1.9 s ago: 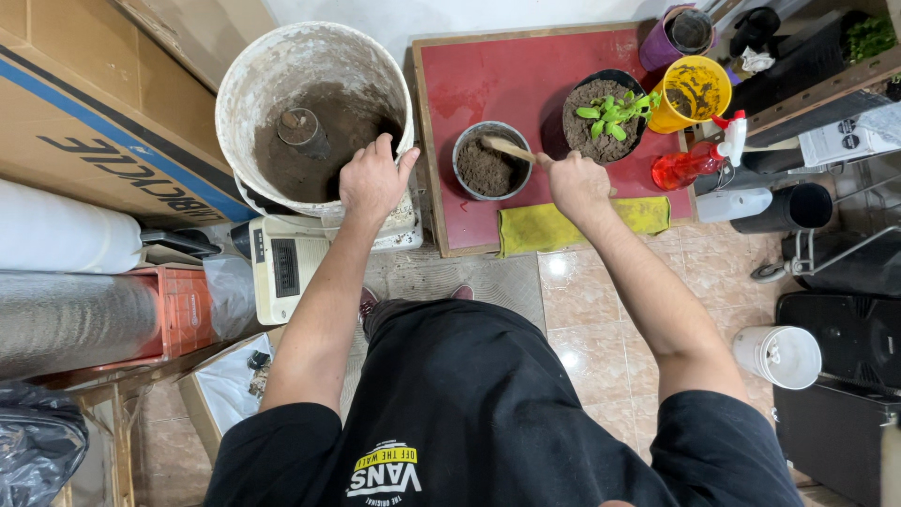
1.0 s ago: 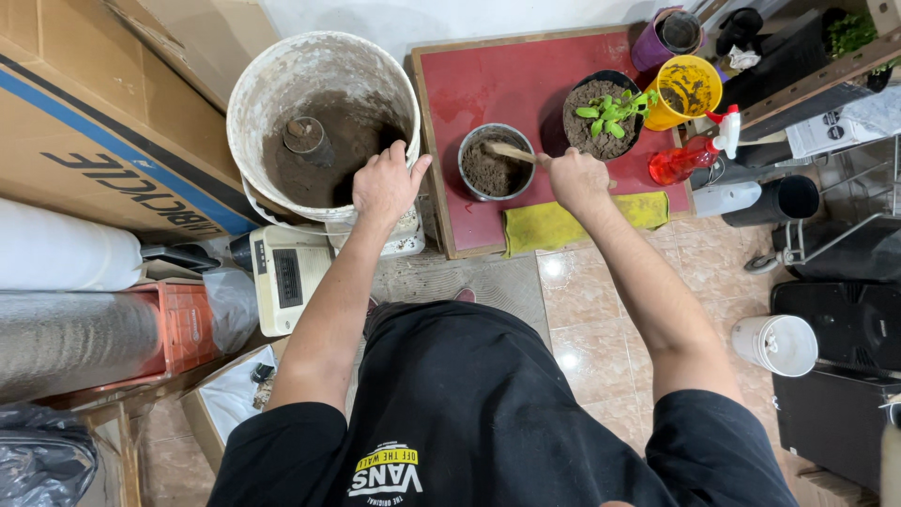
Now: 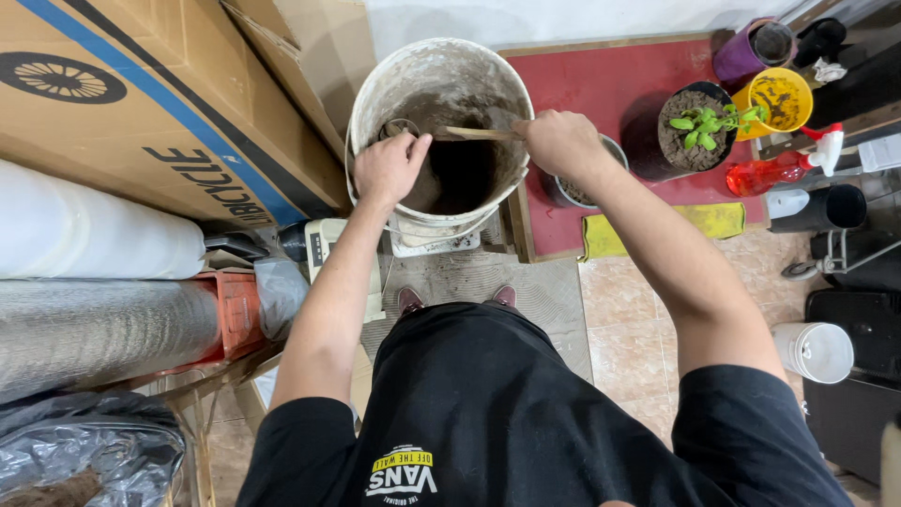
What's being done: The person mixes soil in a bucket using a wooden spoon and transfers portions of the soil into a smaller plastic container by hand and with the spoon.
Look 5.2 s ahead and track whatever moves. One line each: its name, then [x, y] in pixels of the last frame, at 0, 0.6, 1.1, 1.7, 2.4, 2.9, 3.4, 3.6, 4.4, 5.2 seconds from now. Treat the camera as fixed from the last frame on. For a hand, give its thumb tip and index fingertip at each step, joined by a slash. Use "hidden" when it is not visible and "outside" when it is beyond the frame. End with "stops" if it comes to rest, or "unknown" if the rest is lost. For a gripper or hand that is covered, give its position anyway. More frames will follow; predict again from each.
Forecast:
wooden spoon: [496, 135] [466, 121] [485, 152] [455, 170] [480, 161] [515, 156] [613, 146] [661, 158] [658, 169] [658, 168]
left hand: [430, 139]/[415, 152] [428, 134]/[407, 155] [422, 132]/[405, 154] [413, 124]/[400, 149] [420, 132]/[413, 143] [436, 141]/[422, 128] [516, 120]/[505, 103] [570, 135]/[556, 111] [588, 190]/[592, 151] [589, 191]/[597, 154]
right hand: [528, 145]/[520, 137] [490, 130]/[495, 138] [484, 157]/[496, 159] [450, 172]/[477, 169] [479, 160]/[512, 164] [516, 154]/[543, 165] [628, 146]/[654, 172] [680, 163]/[701, 191] [665, 174]/[679, 176] [662, 172]/[681, 176]

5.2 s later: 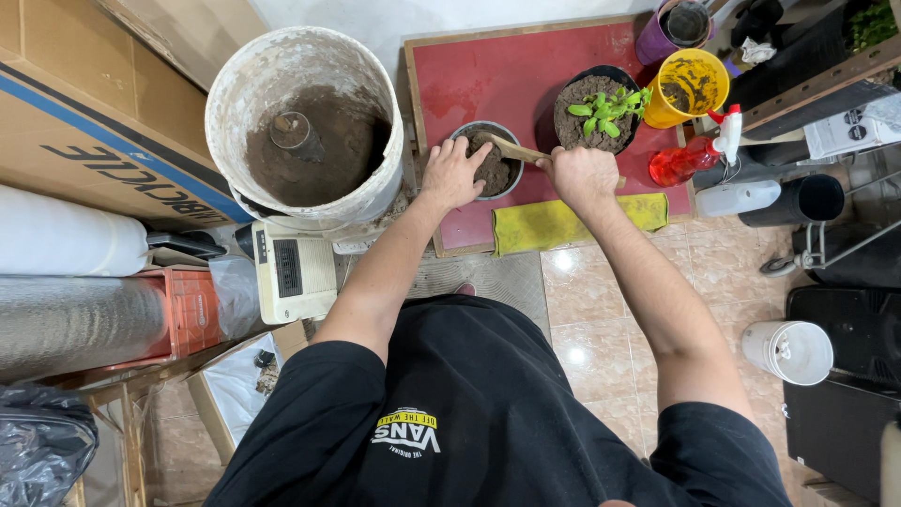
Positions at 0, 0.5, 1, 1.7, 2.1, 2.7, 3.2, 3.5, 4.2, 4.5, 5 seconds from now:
wooden spoon: [538, 158] [542, 159] [545, 166] [538, 168] [530, 169] [525, 182] [545, 176] [529, 165] [531, 175] [474, 148] [374, 135]
large white bucket with soil: [304, 125] [304, 125] [304, 125] [304, 125] [304, 125] [304, 125] [304, 125] [304, 125] [304, 125] [304, 130] [327, 126]
left hand: [484, 184]/[488, 146] [485, 185]/[492, 141] [482, 186]/[484, 143] [471, 191]/[452, 151] [472, 194]/[450, 158] [472, 196]/[455, 166] [473, 196]/[456, 171] [472, 196]/[456, 172] [465, 184]/[456, 177] [418, 153]/[411, 152] [301, 162]/[297, 162]
right hand: [540, 162]/[563, 166] [545, 166]/[565, 170] [549, 171]/[568, 177] [553, 181]/[550, 173] [552, 183]/[540, 168] [547, 191]/[531, 186] [550, 184]/[549, 179] [537, 171]/[527, 165] [555, 201]/[548, 178] [498, 180]/[492, 150] [399, 132]/[401, 133]

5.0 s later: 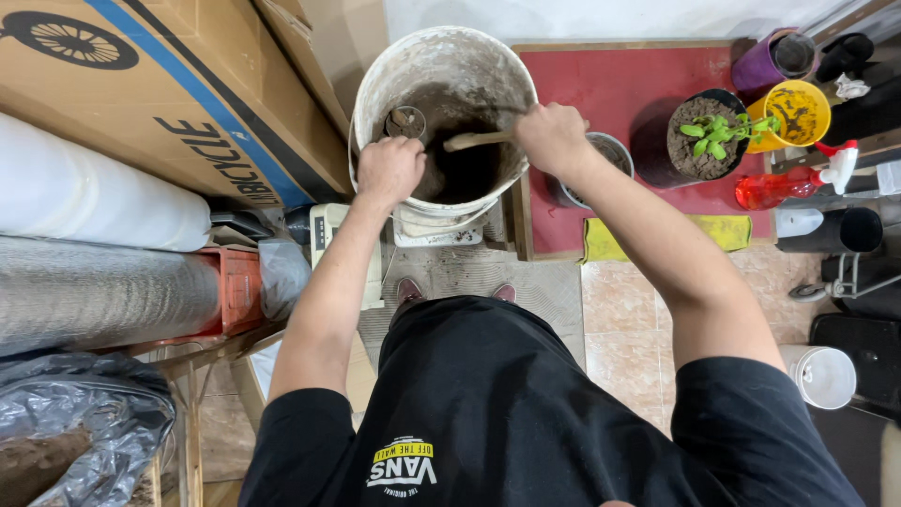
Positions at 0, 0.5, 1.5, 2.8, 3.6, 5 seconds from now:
wooden spoon: [504, 137] [467, 133] [456, 161] [531, 157] [652, 184] [608, 215]
left hand: [425, 157]/[420, 157] [428, 157]/[414, 164] [415, 154]/[417, 149] [439, 155]/[420, 132] [543, 161]/[518, 124] [543, 166]/[516, 132]
right hand: [532, 136]/[530, 137] [486, 134]/[493, 139] [453, 159]/[473, 159] [535, 155]/[560, 167] [661, 191]/[674, 201] [619, 247]/[620, 224]

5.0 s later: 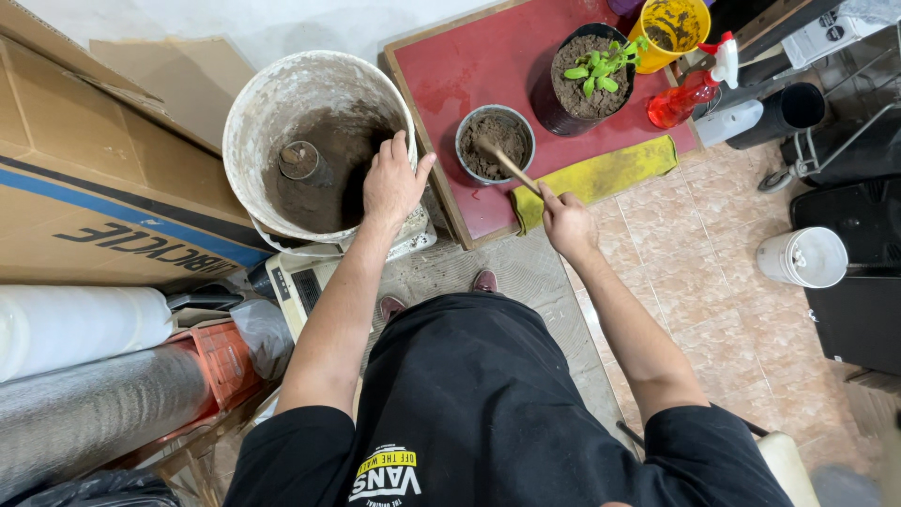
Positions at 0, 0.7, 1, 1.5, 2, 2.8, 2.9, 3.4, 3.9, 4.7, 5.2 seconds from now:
wooden spoon: [525, 179] [526, 170] [521, 181] [527, 172] [524, 167] [556, 165] [562, 161] [547, 187] [552, 175] [544, 175] [537, 169]
right hand: [546, 207]/[539, 184] [550, 196]/[537, 174] [546, 203]/[530, 185] [549, 186]/[529, 172] [546, 184]/[523, 166] [579, 165]/[561, 170] [589, 167]/[576, 170] [572, 210]/[556, 191] [571, 205]/[566, 182] [566, 206]/[560, 182] [560, 190]/[549, 172]

